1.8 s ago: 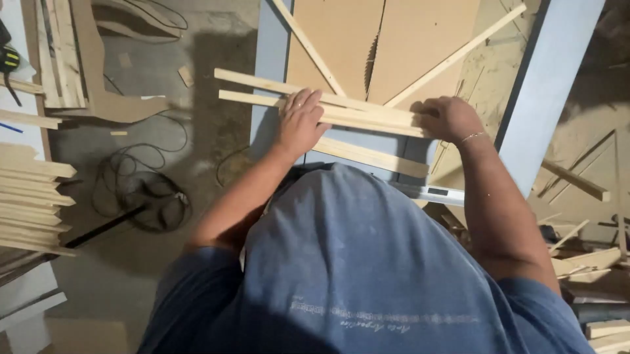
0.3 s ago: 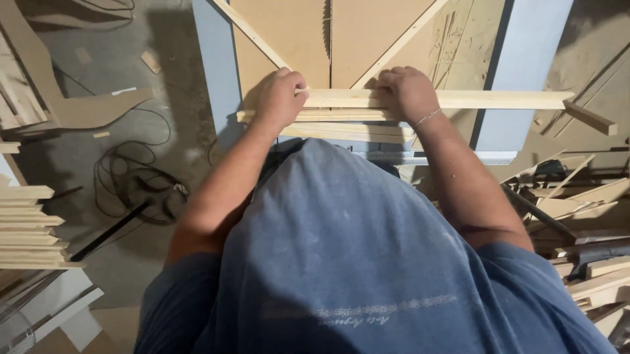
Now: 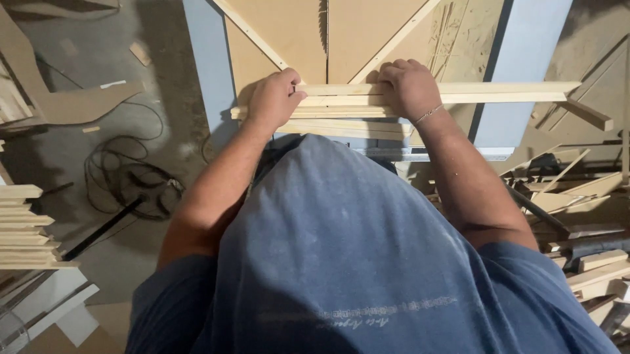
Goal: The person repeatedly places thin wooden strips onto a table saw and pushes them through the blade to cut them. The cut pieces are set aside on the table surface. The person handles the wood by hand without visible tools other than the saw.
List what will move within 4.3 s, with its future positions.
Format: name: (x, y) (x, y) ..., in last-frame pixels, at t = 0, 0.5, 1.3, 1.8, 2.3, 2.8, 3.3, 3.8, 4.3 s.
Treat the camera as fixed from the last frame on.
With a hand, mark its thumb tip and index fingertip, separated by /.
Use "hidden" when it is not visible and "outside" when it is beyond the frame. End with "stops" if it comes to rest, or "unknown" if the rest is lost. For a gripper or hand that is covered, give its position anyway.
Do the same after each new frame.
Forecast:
thin wooden strip: (442, 88) (450, 89) (429, 87) (431, 87) (429, 87) (430, 85) (424, 87) (421, 90) (420, 90)
thin wooden strip: (444, 98) (451, 98) (430, 95) (431, 96) (430, 96) (431, 94) (425, 97) stops
left hand: (303, 94)/(295, 86) (309, 94)/(302, 83) (303, 91)/(293, 98) (309, 92)/(311, 83) (306, 92)/(311, 83) (303, 93)/(299, 95) (304, 92)/(307, 90) stops
right hand: (383, 83)/(383, 85) (385, 81)/(382, 84) (412, 79)/(427, 87) (410, 86)/(422, 83) (407, 87)/(422, 84) (353, 108)/(367, 88) (432, 87)/(436, 88) (421, 93)/(433, 96) (422, 93)/(434, 96)

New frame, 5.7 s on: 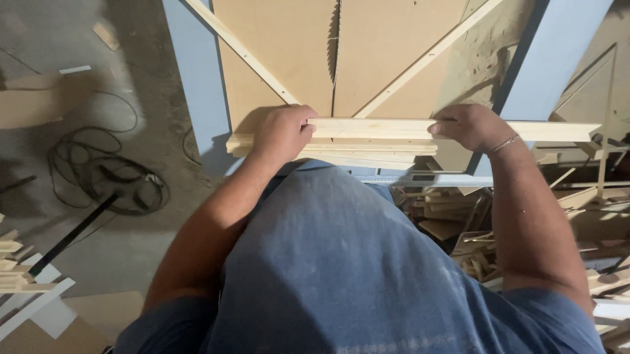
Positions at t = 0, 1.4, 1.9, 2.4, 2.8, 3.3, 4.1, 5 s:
wooden table saw sled with angled guides: (335, 59) (335, 59) (335, 59) (335, 59) (335, 59) (335, 59) (333, 54) (337, 22)
thin wooden strip: (433, 125) (448, 149) (447, 146) (450, 131) (450, 133) (447, 129) (456, 134) (470, 96)
thin wooden strip: (433, 135) (447, 155) (446, 152) (448, 137) (447, 139) (445, 135) (453, 141) (467, 104)
left hand: (311, 130)/(314, 120) (262, 172)/(256, 176) (264, 194)/(257, 178) (289, 175)/(283, 161) (277, 194)/(270, 184) (289, 181)/(280, 178) (301, 149)/(302, 129) (304, 110)/(306, 96)
right hand: (430, 129)/(432, 123) (356, 158)/(346, 143) (359, 150)/(344, 132) (361, 140)/(355, 123) (361, 141)/(354, 125) (361, 140)/(356, 122) (360, 139)/(352, 123) (361, 102)/(352, 81)

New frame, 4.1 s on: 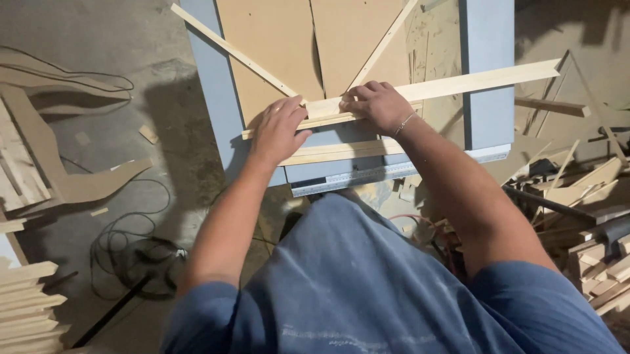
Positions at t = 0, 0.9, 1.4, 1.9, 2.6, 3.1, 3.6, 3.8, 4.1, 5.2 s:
wooden table saw sled with angled guides: (317, 51) (315, 33) (317, 42) (321, 49) stops
thin wooden strip: (433, 86) (431, 51) (440, 69) (448, 104) (433, 111) (382, 112) (370, 111) (382, 99) (391, 104) (462, 102)
thin wooden strip: (433, 92) (431, 58) (440, 76) (448, 111) (434, 116) (387, 117) (380, 117) (390, 106) (397, 110) (454, 105)
small wooden offcuts: hidden hidden (312, 90) (322, 122) (306, 113) (4, 135) outside hidden hidden hidden
left hand: (307, 134)/(304, 114) (303, 97)/(303, 87) (310, 116)/(305, 102) (335, 128)/(317, 119) (299, 112)/(301, 107) (14, 143)/(5, 138) outside outside/(9, 143) (184, 152)/(186, 150) (341, 151)/(328, 138)
right hand: (357, 122)/(347, 110) (349, 87)/(338, 74) (351, 107)/(343, 93) (357, 142)/(348, 127) (354, 142)/(343, 118) (336, 136)/(328, 124) (327, 135)/(324, 127) (333, 133)/(335, 120) (321, 137)/(329, 122) (462, 112)/(457, 99)

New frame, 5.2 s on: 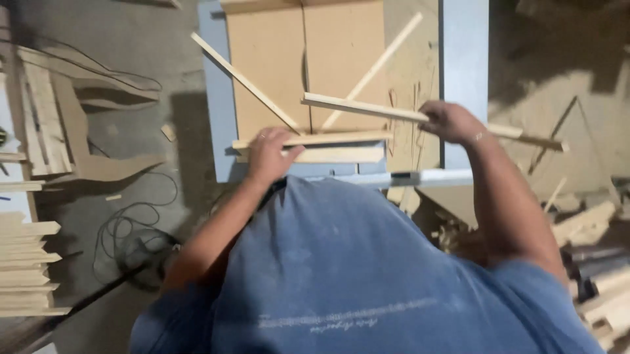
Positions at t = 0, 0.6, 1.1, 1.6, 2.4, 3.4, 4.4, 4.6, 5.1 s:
wooden table saw sled with angled guides: (307, 67) (307, 67) (307, 67) (307, 67) (307, 67) (307, 67) (305, 90) (306, 87) (305, 81)
thin wooden strip: (418, 116) (323, 114) (353, 132) (378, 104) (249, 48) (247, 66) (254, 76) (255, 73) (254, 69)
thin wooden strip: (413, 119) (261, 111) (281, 168) (274, 172) (254, 161) stops
left hand: (304, 147)/(293, 135) (282, 128)/(283, 135) (260, 165)/(265, 177) (245, 160)/(247, 164) (273, 112)/(272, 117) (280, 98)/(280, 83) (284, 105)/(279, 93) (285, 100)/(278, 84) (283, 98)/(279, 85)
right hand: (418, 125)/(415, 113) (329, 137)/(338, 138) (340, 141)/(338, 126) (331, 117)/(328, 110) (285, 103)/(291, 94) (310, 120)/(314, 123) (331, 120)/(327, 113) (328, 117)/(327, 107) (330, 111)/(326, 102)

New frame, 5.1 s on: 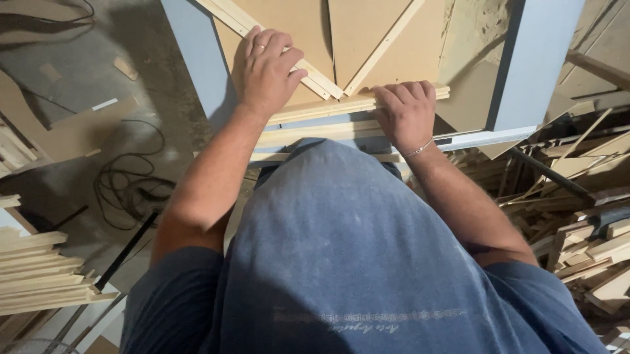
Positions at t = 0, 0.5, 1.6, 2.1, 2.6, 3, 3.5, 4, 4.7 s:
wooden table saw sled with angled guides: (335, 45) (331, 31) (330, 3) (331, 39) (332, 39) (332, 39) (332, 39) (332, 39) (335, 58)
thin wooden strip: (260, 35) (268, 23) (285, 0) (252, 32) (241, 29) (241, 30) (245, 30) (246, 28) (272, 50)
left hand: (306, 75)/(300, 58) (303, 51)/(294, 36) (296, 13)/outside (308, 76)/(301, 58) (294, 71)/(287, 52) (295, 74)/(287, 56) (296, 76)/(291, 56) (294, 74)/(291, 57) (301, 76)/(298, 59)
right hand: (378, 101)/(374, 90) (370, 78)/(373, 68) (377, 42)/(373, 37) (361, 109)/(375, 98) (334, 101)/(347, 97) (339, 100)/(344, 99) (335, 89)/(339, 93) (376, 75)/(375, 73) (374, 105)/(377, 100)

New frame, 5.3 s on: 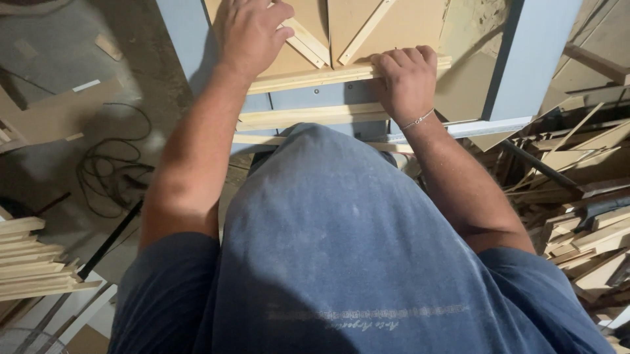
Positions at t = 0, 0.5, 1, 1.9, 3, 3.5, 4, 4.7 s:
wooden table saw sled with angled guides: (330, 29) (329, 27) (329, 25) (328, 23) (326, 16) (327, 11) outside (330, 32)
thin wooden strip: (285, 24) (287, 22) (287, 20) (293, 20) hidden (299, 8) (261, 12) (183, 19)
left hand: (290, 33)/(288, 16) (289, 31)/(288, 13) (290, 30)/(287, 12) (289, 23)/(287, 2) unknown
right hand: (371, 70)/(374, 62) (374, 68)/(373, 58) (371, 66)/(372, 57) (370, 57)/(372, 50) (374, 48)/(370, 42) (367, 39)/(371, 35) (367, 33)/(369, 27) (348, 121)/(363, 78)

